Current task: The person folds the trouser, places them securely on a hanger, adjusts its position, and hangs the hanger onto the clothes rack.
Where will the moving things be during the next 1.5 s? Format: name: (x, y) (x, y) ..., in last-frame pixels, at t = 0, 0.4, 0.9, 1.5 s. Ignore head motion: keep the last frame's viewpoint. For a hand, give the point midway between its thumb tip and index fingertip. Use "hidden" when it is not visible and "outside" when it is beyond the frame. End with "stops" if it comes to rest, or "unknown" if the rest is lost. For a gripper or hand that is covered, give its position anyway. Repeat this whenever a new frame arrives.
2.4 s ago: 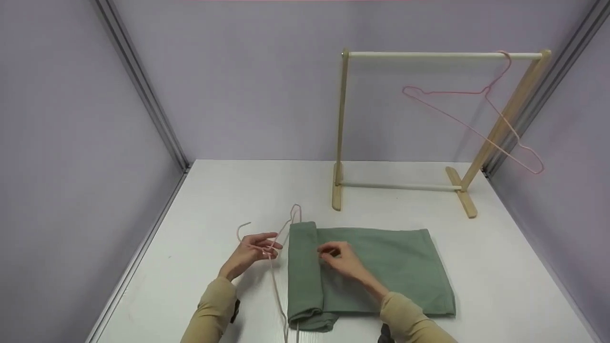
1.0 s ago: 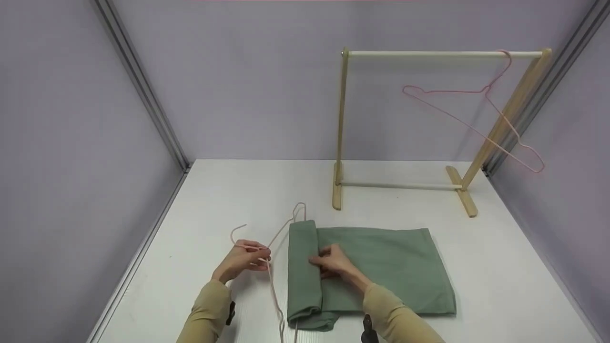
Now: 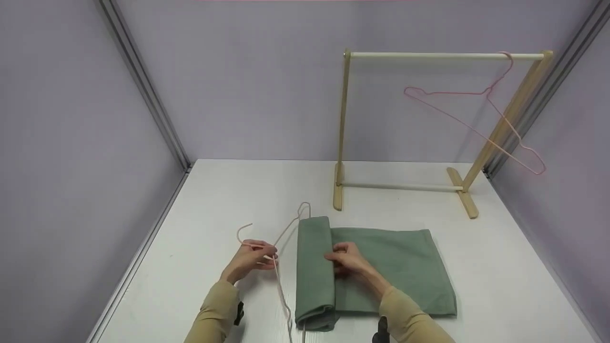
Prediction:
right hand: (327, 257) (333, 256) (342, 256) (350, 254)

